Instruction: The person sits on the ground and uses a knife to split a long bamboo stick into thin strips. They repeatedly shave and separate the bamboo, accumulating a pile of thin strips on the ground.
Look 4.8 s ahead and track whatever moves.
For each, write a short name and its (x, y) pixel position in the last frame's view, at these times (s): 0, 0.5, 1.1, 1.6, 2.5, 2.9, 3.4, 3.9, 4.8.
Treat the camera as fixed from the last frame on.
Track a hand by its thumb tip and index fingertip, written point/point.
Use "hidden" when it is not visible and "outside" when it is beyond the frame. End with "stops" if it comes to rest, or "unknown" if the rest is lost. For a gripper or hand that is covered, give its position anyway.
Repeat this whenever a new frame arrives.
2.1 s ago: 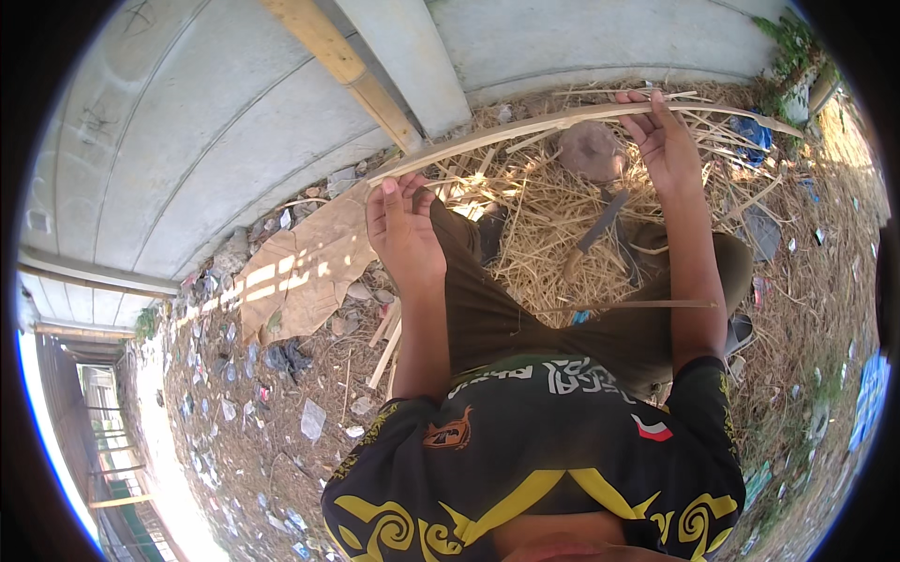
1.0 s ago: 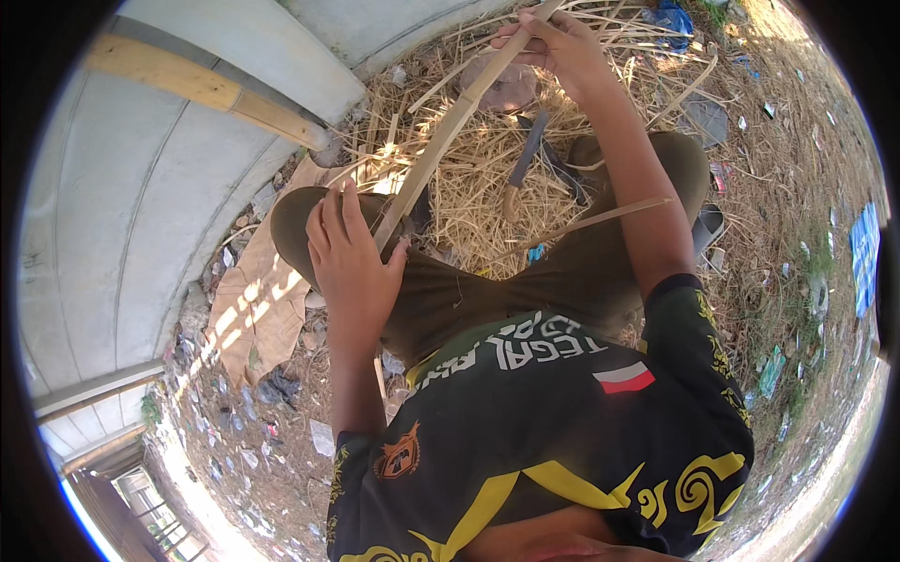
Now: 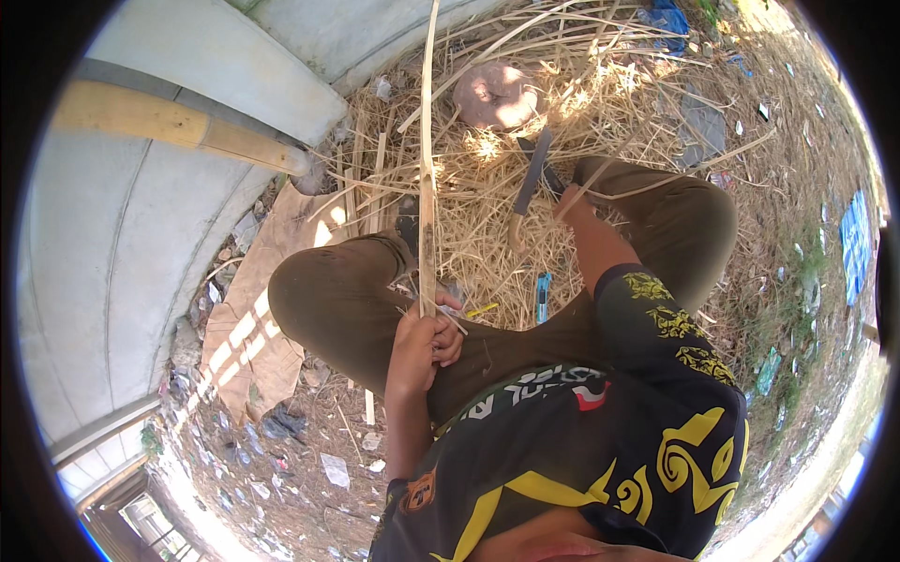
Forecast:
long bamboo strip: (427, 162) (456, 164) (472, 186) (488, 225) (501, 239) (496, 232) (496, 230) (498, 227) (510, 222)
large black knife: (546, 171) (558, 167) (580, 149) (545, 211) (480, 251) (460, 250) stops
left hand: (442, 322)/(455, 306) (462, 316)/(475, 300) (475, 297)/(487, 296) (481, 311)/(475, 297) (492, 333)/(481, 323) (482, 330)/(477, 325) stops
right hand: (559, 207)/(571, 200) (574, 207)/(577, 199) (609, 163)/(609, 163) (591, 300)/(607, 303) (534, 342)/(559, 328) (518, 319)/(550, 310) (521, 321)/(551, 313) (517, 313)/(546, 306) (528, 299)/(549, 282)

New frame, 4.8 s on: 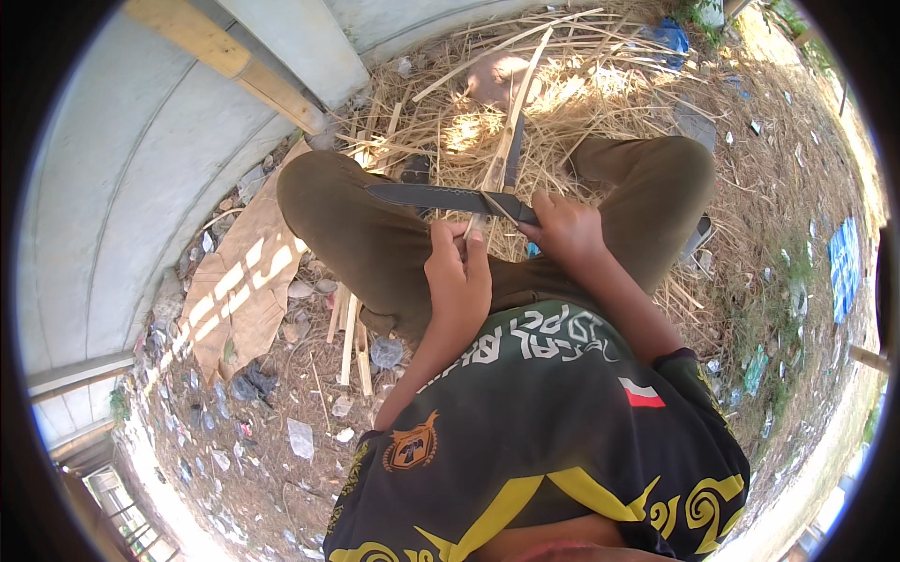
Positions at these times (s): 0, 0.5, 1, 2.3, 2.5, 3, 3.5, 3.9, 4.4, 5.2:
long bamboo strip: (508, 133) (505, 136) (516, 130) (510, 142) (510, 142) (524, 159) (523, 150) (497, 148) (486, 134) (580, 136)
large black knife: (457, 200) (437, 190) (460, 172) (457, 178) (482, 169) (486, 152) (494, 152) (537, 81) (569, 91) (746, 106)
left hand: (477, 233)/(470, 232) (468, 216)/(459, 215) (476, 213)/(465, 213) (472, 229)/(472, 235) (472, 222)/(483, 240) (481, 244)/(493, 270) (472, 241)/(477, 272) (429, 234)/(435, 262) (397, 236)/(410, 262) (449, 248)/(467, 267)
right hand: (519, 225)/(539, 208) (502, 230)/(527, 219) (512, 220)/(534, 214) (508, 216)/(526, 208) (501, 215)/(518, 216) (525, 196)/(545, 193) (535, 179)/(556, 178) (585, 155)/(595, 188) (574, 148)/(568, 166) (705, 106)/(691, 100)

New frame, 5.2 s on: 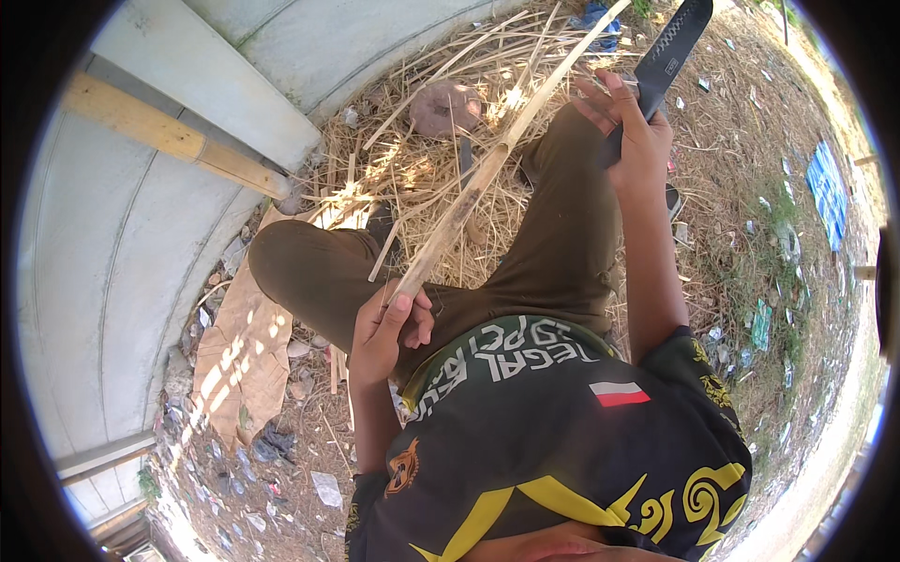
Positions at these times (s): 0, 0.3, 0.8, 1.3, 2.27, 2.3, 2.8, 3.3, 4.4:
long bamboo strip: (499, 155) (529, 135) (589, 170) (610, 177) (598, 184) (597, 185) (594, 182) (584, 179) (581, 190)
large black knife: (661, 67) (680, 103) (635, 123) (634, 159) (667, 176) (707, 183) (647, 138) (598, 124) (614, 131)
left hand: (400, 291)/(422, 304) (411, 269)/(430, 282) (444, 242)/(462, 265) (475, 244)/(473, 260) (459, 261)/(448, 269) (458, 262)/(448, 270) (454, 258)/(447, 277) (478, 191)/(490, 189) (483, 140)/(494, 113)
right hand: (617, 83)/(605, 82) (641, 129)/(635, 134) (620, 174)/(621, 203) (643, 245)/(644, 265) (643, 256)/(642, 267) (656, 256)/(651, 267) (627, 199)/(632, 196) (596, 169)/(604, 171) (605, 170)/(607, 190)

